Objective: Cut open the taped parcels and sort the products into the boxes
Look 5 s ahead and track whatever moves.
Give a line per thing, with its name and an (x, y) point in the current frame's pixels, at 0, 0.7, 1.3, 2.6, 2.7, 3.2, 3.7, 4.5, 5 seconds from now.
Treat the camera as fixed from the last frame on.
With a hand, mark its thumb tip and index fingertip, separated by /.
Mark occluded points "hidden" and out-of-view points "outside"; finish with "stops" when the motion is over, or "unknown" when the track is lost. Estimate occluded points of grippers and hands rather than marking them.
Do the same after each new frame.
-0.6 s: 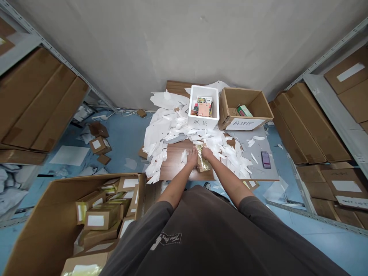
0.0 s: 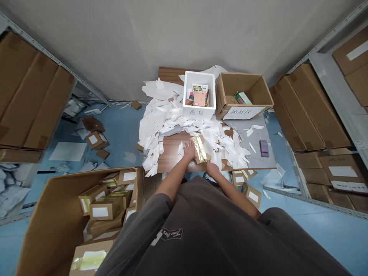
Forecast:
small taped cardboard parcel: (200, 150) (199, 153) (193, 153) (195, 154) (195, 153) (196, 153) (197, 152) (197, 150) (193, 154)
yellow and black utility knife: hidden (214, 147) (208, 142) (214, 157) (214, 156) (212, 153) (212, 155) (213, 154) (211, 147)
left hand: (198, 159)/(194, 140) (203, 163)/(194, 147) (197, 162)/(199, 152) (201, 156)/(198, 143) (201, 155)/(198, 144) (200, 153)/(198, 145) (199, 150)/(195, 143) (197, 157)/(201, 157) (199, 162)/(200, 152)

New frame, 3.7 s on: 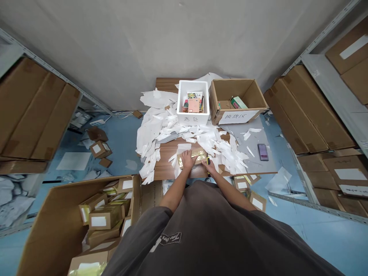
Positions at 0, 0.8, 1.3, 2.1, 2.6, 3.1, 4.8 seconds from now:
yellow and black utility knife: (208, 161) (210, 160) (206, 153) (205, 162) (213, 170) (208, 166) (208, 149)
left hand: (195, 156)/(191, 149) (193, 164)/(197, 163) (195, 169)/(196, 158) (195, 170)/(195, 157) (195, 170)/(196, 159) (194, 164)/(192, 151) (192, 166)/(184, 157)
right hand: (204, 160)/(207, 158) (204, 162)/(208, 158) (203, 155)/(205, 154) (205, 164)/(207, 165) (204, 167)/(209, 168) (210, 163)/(210, 169) (202, 150)/(204, 151)

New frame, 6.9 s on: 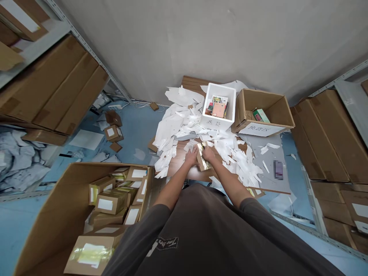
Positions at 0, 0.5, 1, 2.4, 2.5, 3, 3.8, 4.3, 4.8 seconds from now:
yellow and black utility knife: (204, 146) (202, 149) hidden (222, 167) (222, 167) (229, 179) (223, 170) (239, 168) (220, 148)
left hand: (201, 167)/(198, 148) (202, 166)/(200, 148) (201, 166)/(199, 148) (209, 172)/(212, 164) (209, 172)/(212, 164) (210, 171)/(212, 161) (211, 163)/(211, 154) (213, 162)/(212, 153) (205, 165)/(202, 156)
right hand: (202, 150)/(203, 150) (197, 154)/(200, 150) (205, 172)/(209, 169) (222, 167)/(224, 171) (222, 167)/(224, 171) (222, 173)/(226, 177) (222, 172)/(223, 170) (234, 168)/(235, 169) (214, 150)/(219, 150)

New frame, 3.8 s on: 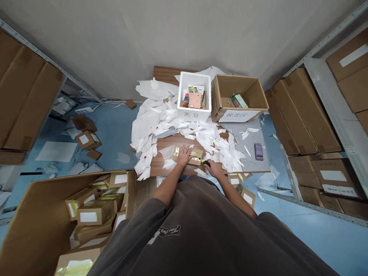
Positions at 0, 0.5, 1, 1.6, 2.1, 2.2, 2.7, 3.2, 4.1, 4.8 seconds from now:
yellow and black utility knife: (206, 163) (221, 157) (201, 140) (204, 156) (204, 151) (204, 152) (202, 160) (208, 170) (203, 165) (218, 162)
left hand: (193, 157)/(193, 148) (195, 156)/(193, 147) (187, 160)/(184, 152) (188, 163)/(192, 159) (193, 165)/(195, 158) (192, 164)/(194, 157) (189, 164)/(193, 156) (190, 165)/(193, 157) (192, 159)/(190, 150) (191, 160)/(190, 151)
right hand: (205, 164)/(206, 162) (216, 158)/(218, 159) (195, 144)/(201, 142) (195, 161)/(199, 157) (199, 151)/(201, 151) (202, 154)/(202, 157) (203, 163)/(203, 162) (200, 168)/(206, 170) (202, 168)/(202, 164) (215, 165)/(216, 163)

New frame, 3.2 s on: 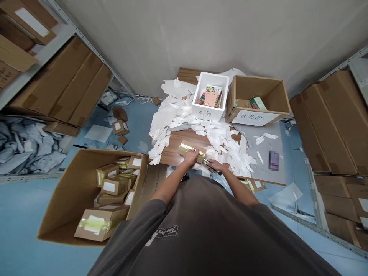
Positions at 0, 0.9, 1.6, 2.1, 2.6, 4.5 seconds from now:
yellow and black utility knife: (212, 166) (207, 161) (224, 162) (208, 154) hidden (227, 161)
left hand: (195, 158)/(199, 152) (198, 154)/(198, 145) (198, 154)/(197, 146) (194, 153)/(190, 145) (189, 155)/(184, 147) (186, 150)/(186, 148)
right hand: (204, 164)/(209, 166) (207, 164)/(207, 161) (220, 163)/(222, 163) (200, 154)/(206, 153) unknown

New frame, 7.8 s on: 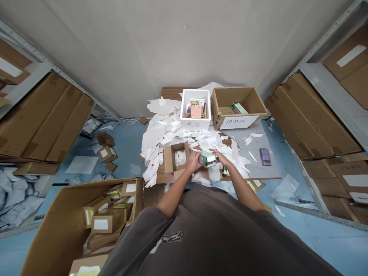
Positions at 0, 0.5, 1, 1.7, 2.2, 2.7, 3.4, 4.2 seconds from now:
pale white tumbler: hidden hidden hidden (206, 165) (205, 163) (214, 151) (219, 141) (219, 138)
left hand: (202, 162)/(202, 154) (205, 169)/(201, 164) (205, 162)/(204, 157) (208, 171)/(204, 158) (208, 170)/(206, 159) (211, 168)/(204, 149) (221, 157)/(211, 135) (223, 157)/(213, 134)
right hand: (212, 152)/(208, 151) (204, 168)/(207, 157) (206, 170)/(205, 158) (212, 165)/(209, 161) (208, 170)/(204, 162) (215, 150)/(216, 142) (217, 145)/(223, 128) (215, 149)/(224, 128)

